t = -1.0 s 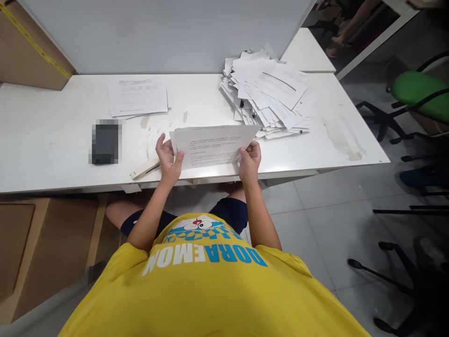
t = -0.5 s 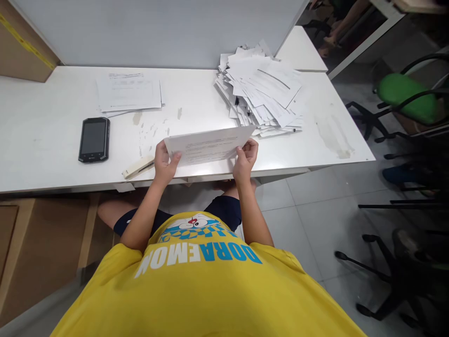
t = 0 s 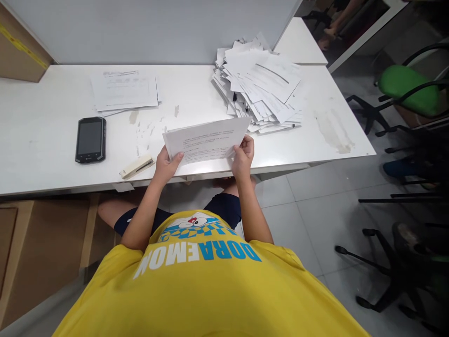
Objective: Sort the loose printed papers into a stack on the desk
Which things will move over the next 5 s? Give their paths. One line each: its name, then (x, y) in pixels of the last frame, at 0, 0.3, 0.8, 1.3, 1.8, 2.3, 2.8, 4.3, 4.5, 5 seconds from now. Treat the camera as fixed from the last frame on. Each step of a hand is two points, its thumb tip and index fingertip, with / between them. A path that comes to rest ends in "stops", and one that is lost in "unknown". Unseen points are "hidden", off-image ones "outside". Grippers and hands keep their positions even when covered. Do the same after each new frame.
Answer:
printed sheets with paragraphs of text: (206, 141) (206, 140) (207, 139) (204, 142) (205, 142) (202, 143) (191, 159) (192, 160) (191, 160) (189, 162)
left hand: (182, 154)/(178, 143) (184, 153)/(182, 144) (186, 153)/(184, 140) (186, 153)/(184, 145) (184, 153)/(183, 143) (181, 151)/(181, 143) (150, 162)/(148, 152) (154, 164)/(151, 151) stops
right hand: (235, 145)/(240, 137) (232, 144)/(236, 139) (231, 146)/(235, 139) (230, 146)/(235, 137) (229, 146)/(235, 137) (226, 150)/(228, 142) (214, 160)/(214, 152) (216, 161)/(215, 153) (215, 160)/(215, 153) (212, 161)/(211, 154)

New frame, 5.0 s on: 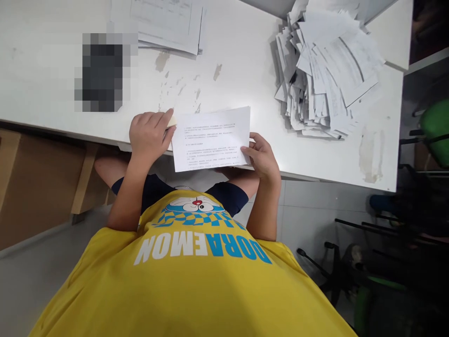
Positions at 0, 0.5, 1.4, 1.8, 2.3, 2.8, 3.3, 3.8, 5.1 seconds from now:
printed sheets with paragraphs of text: (211, 140) (210, 142) (213, 142) (217, 138) (216, 143) (215, 146) (243, 96) hidden outside
left hand: (174, 130)/(175, 112) (171, 120)/(178, 107) (191, 101)/(181, 88) (192, 107)/(183, 87) (194, 105)/(189, 93) (178, 80)/(185, 81) (172, 101)/(173, 98) (172, 110)/(173, 105) (164, 99)/(171, 99)
right hand: (240, 148)/(240, 139) (240, 148)/(240, 138) (240, 150)/(239, 140) (241, 148)/(239, 139) (241, 149)/(240, 140) (242, 147)/(240, 140) (274, 111)/(276, 101) unknown

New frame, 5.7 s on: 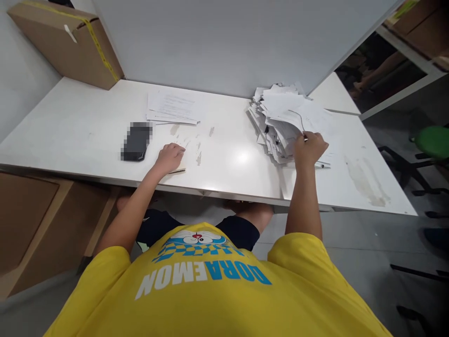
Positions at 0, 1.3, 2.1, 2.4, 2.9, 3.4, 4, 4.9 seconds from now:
printed forms with a dark header bar: (298, 117) (250, 170) (228, 164) (222, 179) (211, 180) (209, 176) (211, 173) (177, 103)
left hand: (181, 152)/(185, 151) (229, 185)/(235, 185) (201, 172)/(197, 161) (197, 180)/(191, 165) (176, 182)/(174, 174) (182, 155)/(182, 142) (182, 156)/(185, 148) (181, 158)/(184, 150)
right hand: (303, 137)/(299, 134) (256, 180)/(264, 166) (247, 170)/(247, 159) (242, 184)/(241, 175) (236, 182)/(231, 170) (232, 175)/(226, 166) (233, 174)/(227, 166) (200, 114)/(206, 111)

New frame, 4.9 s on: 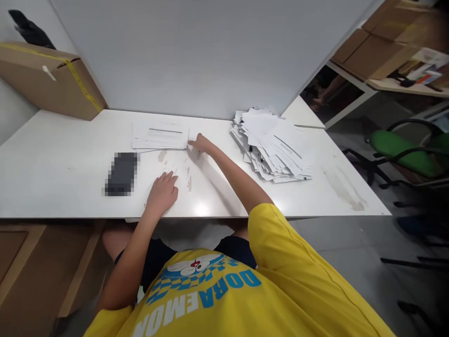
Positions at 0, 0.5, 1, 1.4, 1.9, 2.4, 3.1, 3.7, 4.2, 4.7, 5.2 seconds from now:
printed forms with a title and dark line: (287, 148) (287, 148) (296, 141) (286, 142) (217, 208) (237, 176) (225, 204) (213, 215) (206, 213) (211, 190) (216, 161)
left hand: (174, 187)/(176, 177) (174, 184)/(177, 175) (174, 184)/(175, 175) (177, 185)/(182, 175) (198, 203)/(202, 198) (205, 192)/(192, 170) (183, 203)/(175, 183) (171, 207)/(175, 192) (167, 202)/(176, 189) (172, 205)/(175, 191) (174, 207)/(174, 191)
right hand: (189, 141)/(194, 136) (277, 148)/(289, 142) (279, 156)/(285, 146) (294, 156)/(290, 147) (227, 237)/(220, 219) (253, 184)/(253, 176) (245, 202)/(243, 197) (235, 214)/(234, 210) (232, 210)/(231, 206) unknown

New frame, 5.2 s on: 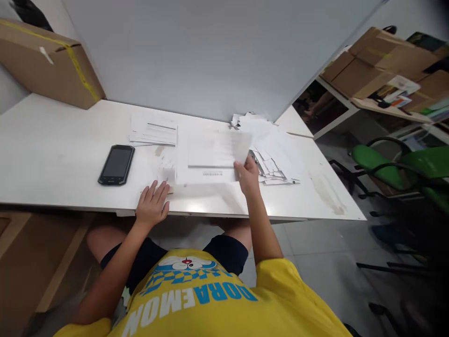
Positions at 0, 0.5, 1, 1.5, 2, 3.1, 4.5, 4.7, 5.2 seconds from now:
printed forms with a title and dark line: (213, 156) (167, 128) stops
printed sheets with a few short text lines: (276, 146) (276, 146) (276, 146) (276, 146) (276, 146) (279, 144) (226, 200) (223, 209) (224, 211)
left hand: (167, 201)/(169, 184) (165, 200)/(167, 184) (165, 201)/(166, 184) (164, 201)/(166, 185) (164, 200)/(166, 185) (162, 200)/(164, 185) (191, 226)/(196, 223) (186, 213)/(199, 212) (199, 217)/(198, 209)
right hand: (234, 162)/(234, 157) (184, 132)/(187, 125) (207, 133)/(208, 122) (265, 159)/(268, 154) (265, 160)/(275, 152) (267, 152)/(280, 147) (226, 218)/(218, 200) (222, 235)/(213, 218) (251, 220)/(248, 221)

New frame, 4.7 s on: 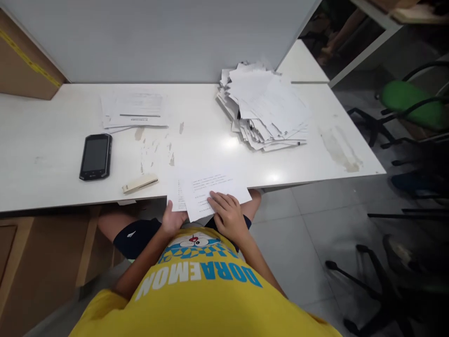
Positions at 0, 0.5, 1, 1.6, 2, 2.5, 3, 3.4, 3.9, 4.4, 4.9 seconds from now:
printed sheets with a few short text lines: (210, 191) (211, 193) (214, 190) (209, 194) (207, 191) (207, 181) (209, 169) (210, 166) (202, 157) (195, 190) (192, 194)
left hand: (175, 199)/(192, 195) (190, 201)/(191, 192) (185, 200)/(192, 197) (188, 201)/(193, 206) (181, 199)/(192, 201) (187, 197)/(192, 190) (183, 173)/(177, 156) (178, 168)/(174, 153) (178, 164)/(171, 149) (153, 188)/(157, 176) (156, 190)/(160, 178)
right hand: (216, 214)/(204, 199) (244, 195)/(242, 196) (240, 195)/(240, 190) (239, 201)/(238, 193) (240, 200)/(238, 194) (243, 191)/(243, 190) (236, 168)/(241, 157) (237, 163)/(241, 151) (230, 164)/(229, 157) (225, 189)/(223, 174) (224, 192)/(221, 178)

